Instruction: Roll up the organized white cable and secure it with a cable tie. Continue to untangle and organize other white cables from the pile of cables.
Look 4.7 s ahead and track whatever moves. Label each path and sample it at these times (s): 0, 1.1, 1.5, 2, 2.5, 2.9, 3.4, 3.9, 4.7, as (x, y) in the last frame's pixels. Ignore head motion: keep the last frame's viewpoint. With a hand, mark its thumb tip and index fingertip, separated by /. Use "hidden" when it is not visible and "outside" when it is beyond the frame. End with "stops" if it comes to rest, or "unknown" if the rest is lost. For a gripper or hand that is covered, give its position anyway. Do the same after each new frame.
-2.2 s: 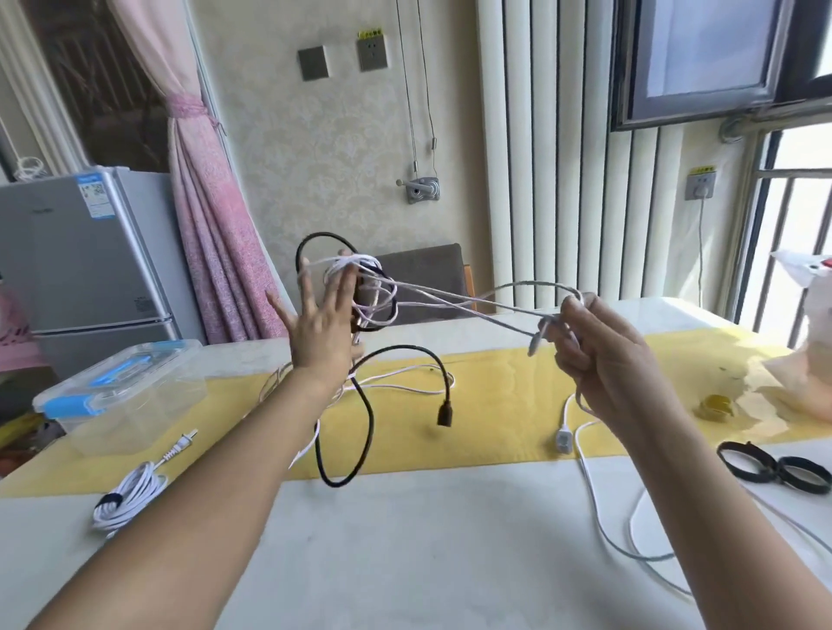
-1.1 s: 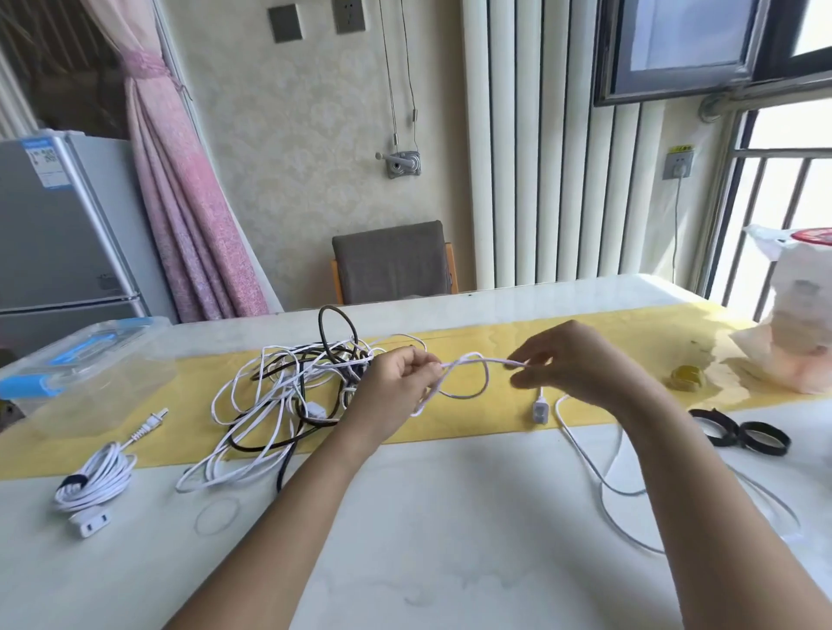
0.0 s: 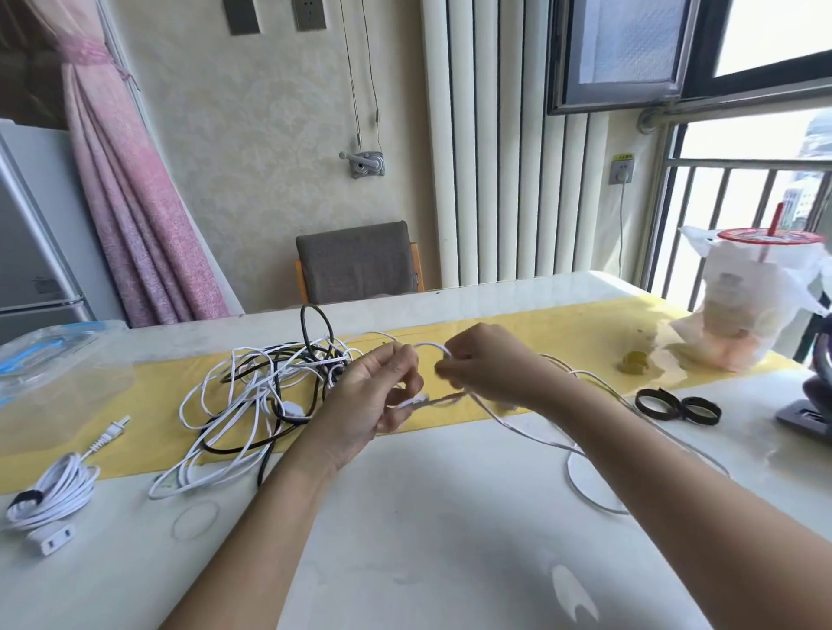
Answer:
white power cable with plug: (474, 396) (535, 428) (519, 411) (533, 408) (545, 448) (530, 439) (511, 340) (507, 436) (560, 425)
left hand: (414, 350)/(416, 375) (515, 490)/(500, 471) (453, 419)/(456, 436) (498, 421)/(500, 436) (504, 443)/(502, 460) (507, 461)/(495, 474) (346, 414)/(350, 415) (426, 435)/(450, 426) (414, 435)/(399, 438)
right hand: (438, 368)/(464, 382) (492, 358)/(520, 353) (461, 300)/(453, 319) (563, 328)/(523, 303) (473, 397)/(433, 401) (474, 422)/(477, 418) (554, 229)/(552, 235) (471, 380)/(480, 384) (599, 262)/(583, 290)

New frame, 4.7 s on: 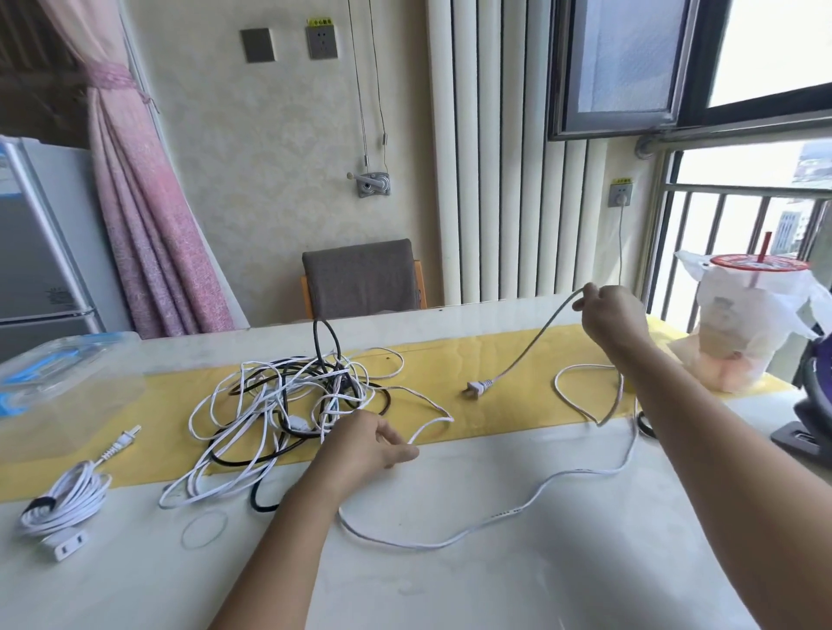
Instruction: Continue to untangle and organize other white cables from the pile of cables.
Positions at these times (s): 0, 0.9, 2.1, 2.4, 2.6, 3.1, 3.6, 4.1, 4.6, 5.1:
white power cable with plug: (559, 442) (556, 405) (479, 442) (475, 421) (488, 382) (505, 379) (496, 389) (513, 419) (489, 417) (505, 403)
tangle of black and white cables: (286, 416) (273, 419) (277, 416) (286, 417) (294, 417) (305, 408) (303, 416) (283, 420) (285, 414) (293, 413)
left hand: (416, 449)/(402, 452) (340, 372)/(339, 345) (355, 369)/(366, 384) (317, 359)/(329, 367) (308, 360)/(322, 367) (263, 363)/(272, 368) (291, 358)/(310, 351) (307, 356)/(330, 349) (367, 414)/(361, 400) (355, 392)/(375, 404)
right hand: (596, 285)/(581, 311) (393, 451)/(384, 476) (429, 342)/(416, 398) (434, 387)/(449, 399) (505, 303)/(499, 301) (547, 280)/(541, 305) (538, 351)/(528, 337) (351, 422)/(371, 411) (383, 357)/(382, 377) (549, 315)/(544, 295)

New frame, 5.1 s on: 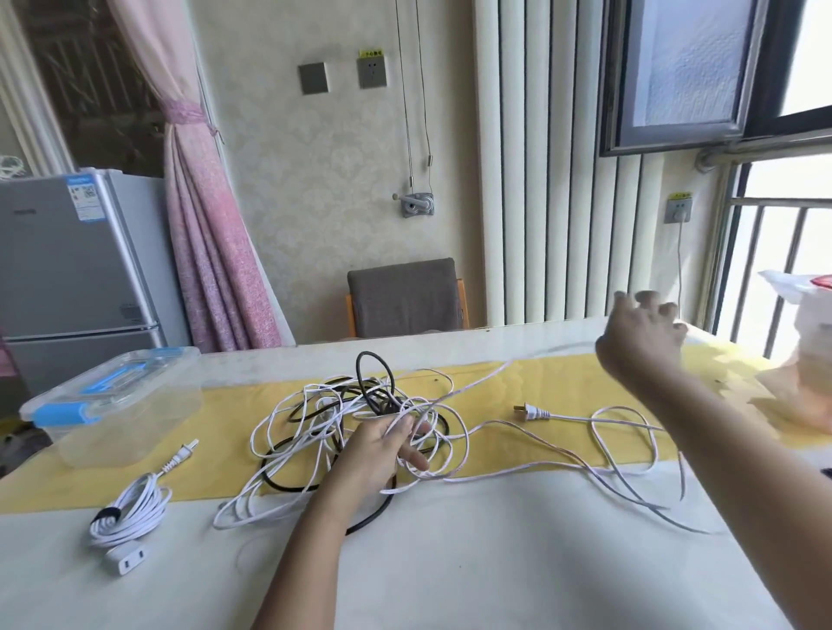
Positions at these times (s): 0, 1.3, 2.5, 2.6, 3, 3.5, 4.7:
white power cable with plug: (572, 435) (559, 444) (568, 422) (573, 443) (571, 445) (586, 423) (566, 437)
left hand: (410, 416)/(431, 430) (439, 473)/(436, 468) (406, 438)/(412, 418) (419, 427)/(422, 415) (426, 419)/(426, 403) (367, 456)/(390, 433) (408, 459)/(415, 434)
right hand: (620, 340)/(612, 317) (605, 341)/(581, 312) (664, 318)/(654, 305) (598, 339)/(566, 286) (426, 427)/(460, 415) (690, 226)/(664, 248) (570, 248)/(557, 283)

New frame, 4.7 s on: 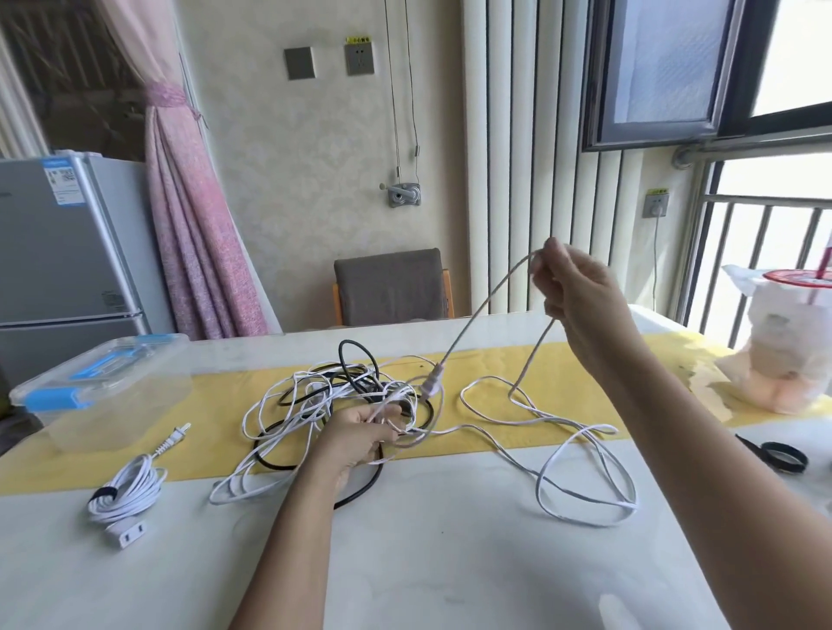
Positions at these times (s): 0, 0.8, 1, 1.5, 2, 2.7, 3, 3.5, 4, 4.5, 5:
white power cable with plug: (539, 416) (566, 455) (568, 438) (625, 483) (596, 436) (535, 390) (558, 409) (544, 415) (538, 408) (556, 413) (549, 413)
tangle of black and white cables: (335, 416) (340, 415) (341, 416) (349, 437) (329, 416) (315, 370) (295, 413) (297, 440) (305, 442) (329, 445) (337, 448)
left hand: (395, 439)/(402, 416) (355, 421)/(350, 411) (348, 460)/(328, 473) (370, 430)/(405, 424) (423, 411)/(382, 382) (292, 361)/(305, 322) (256, 423)/(268, 417) (305, 388)/(307, 401) (368, 392)/(367, 401) (384, 447)/(392, 430) (384, 426)/(382, 429)
right hand: (547, 243)/(533, 275) (444, 447)/(441, 418) (437, 447)/(436, 433) (492, 468)/(497, 461) (470, 470)/(480, 455) (546, 326)/(525, 321) (612, 348)/(597, 341) (401, 420)/(421, 439) (430, 444)/(440, 449) (483, 417)/(477, 424) (480, 419)/(479, 429)

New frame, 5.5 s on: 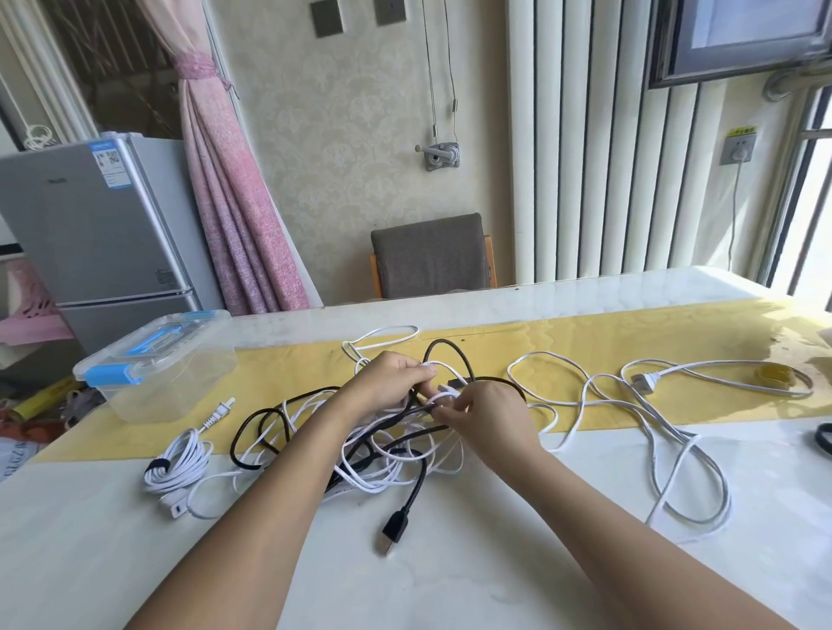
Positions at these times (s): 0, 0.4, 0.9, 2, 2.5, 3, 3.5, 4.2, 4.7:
white power cable with plug: (618, 403) (625, 403) (638, 401) (650, 419) (650, 419) (650, 419) (650, 419) (650, 419) (670, 404)
tangle of black and white cables: (377, 435) (378, 435) (381, 418) (368, 425) (376, 424) (386, 425) (380, 406) (400, 421) (362, 414)
left hand: (439, 368)/(436, 395) (450, 391)/(426, 390) (382, 336)/(387, 333) (419, 380)/(409, 387) (451, 389)/(452, 375) (434, 350)/(440, 360) (335, 227)/(349, 213) (416, 343)/(394, 320) (449, 424)/(436, 366)
right hand: (435, 403)/(463, 415) (468, 425)/(476, 425) (483, 403)/(471, 400) (497, 333)/(483, 348) (498, 317)/(484, 329) (477, 348)/(526, 394) (515, 355)/(516, 378) (533, 359)/(528, 341) (559, 418)/(562, 419)

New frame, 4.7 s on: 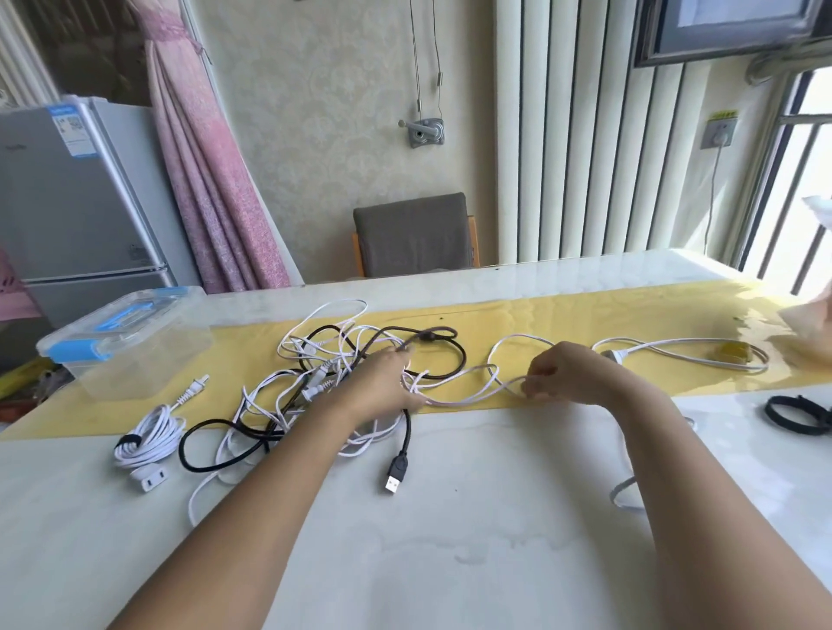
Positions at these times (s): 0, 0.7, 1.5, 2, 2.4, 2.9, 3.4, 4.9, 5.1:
white power cable with plug: (618, 370) (581, 379) (551, 378) (514, 383) (482, 403) (474, 404) (470, 407) (428, 397) (480, 400)
tangle of black and white cables: (338, 390) (338, 382) (347, 411) (346, 416) (343, 424) (341, 427) (341, 425) (382, 414) (390, 419)
left hand: (424, 399)/(412, 343) (350, 342)/(370, 315) (395, 382)/(407, 342) (352, 356)/(342, 368) (339, 388)/(346, 381) (358, 400)/(378, 361) (293, 356)/(263, 334) (393, 374)/(413, 366) (387, 399)/(416, 377)
right hand: (529, 393)/(532, 394) (446, 365)/(457, 382) (408, 375)/(416, 392) (427, 384)/(407, 389) (419, 395)/(395, 397) (407, 403)/(396, 416) (408, 402)/(415, 421) (436, 340)/(418, 353) (445, 342)/(429, 358)

